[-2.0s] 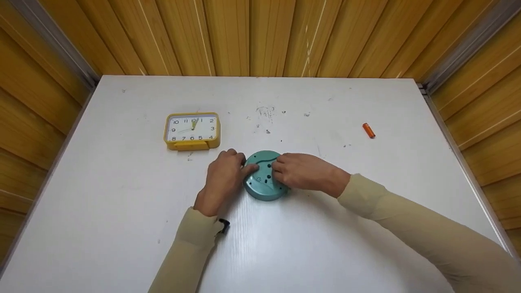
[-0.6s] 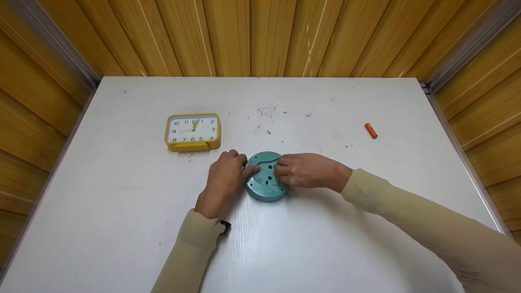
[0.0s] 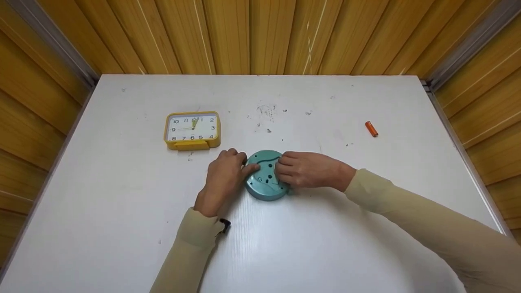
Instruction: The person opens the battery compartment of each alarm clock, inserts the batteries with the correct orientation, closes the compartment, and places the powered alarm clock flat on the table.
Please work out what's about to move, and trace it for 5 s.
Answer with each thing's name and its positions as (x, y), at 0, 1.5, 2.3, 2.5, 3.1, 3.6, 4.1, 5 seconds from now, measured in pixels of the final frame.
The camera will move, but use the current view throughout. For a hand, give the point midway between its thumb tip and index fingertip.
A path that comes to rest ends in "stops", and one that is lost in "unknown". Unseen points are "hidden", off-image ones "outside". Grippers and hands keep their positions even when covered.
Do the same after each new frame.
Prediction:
teal battery cover: (275, 179) (275, 178) (275, 176) (277, 176) (283, 173) (291, 161) (302, 150) (326, 139)
right hand: (288, 176) (285, 177) (286, 175) (288, 174) (293, 170) (302, 155) (314, 148) (341, 141)

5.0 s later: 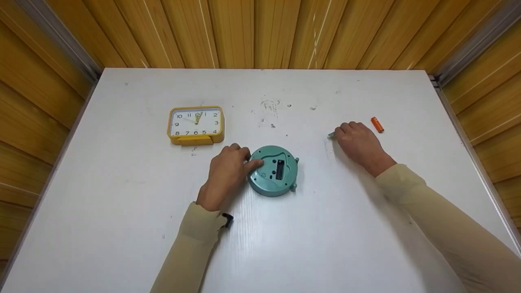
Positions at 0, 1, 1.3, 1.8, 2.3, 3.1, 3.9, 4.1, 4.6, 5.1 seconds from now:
right hand: (347, 137) (344, 143) (342, 144) (342, 132) (350, 128) (371, 124) (382, 120) (380, 123) (379, 130) (375, 132)

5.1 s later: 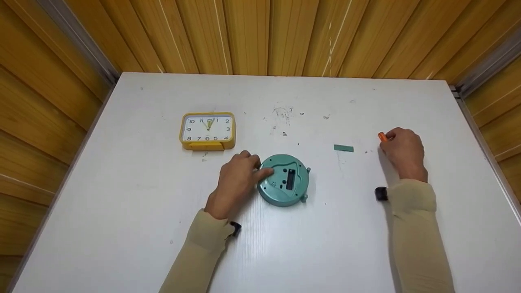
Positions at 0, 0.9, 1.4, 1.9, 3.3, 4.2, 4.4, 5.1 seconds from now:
orange battery: (383, 137) (385, 138) (383, 134) (374, 135) (350, 148) (338, 158) (329, 157) (295, 167)
right hand: (391, 144) (394, 144) (389, 140) (379, 141) (355, 151) (343, 161) (334, 161) (298, 168)

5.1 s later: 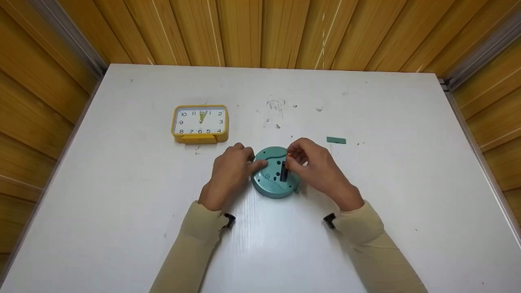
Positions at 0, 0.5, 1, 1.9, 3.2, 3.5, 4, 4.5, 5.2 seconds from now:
orange battery: (289, 158) (286, 160) (288, 164) (285, 168) (284, 172) stops
right hand: (292, 159) (290, 158) (292, 161) (290, 165) stops

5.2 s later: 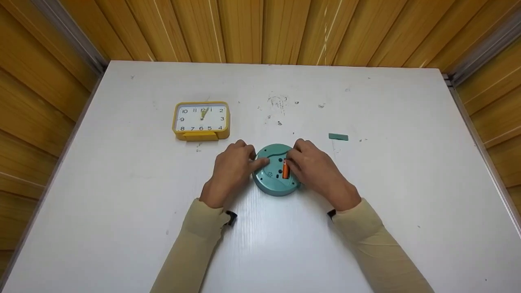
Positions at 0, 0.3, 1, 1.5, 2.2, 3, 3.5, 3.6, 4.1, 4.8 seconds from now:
right hand: (292, 164) (292, 164) (292, 164) (291, 165) (289, 166) (291, 165) (294, 158) (295, 157) (309, 148) (329, 141)

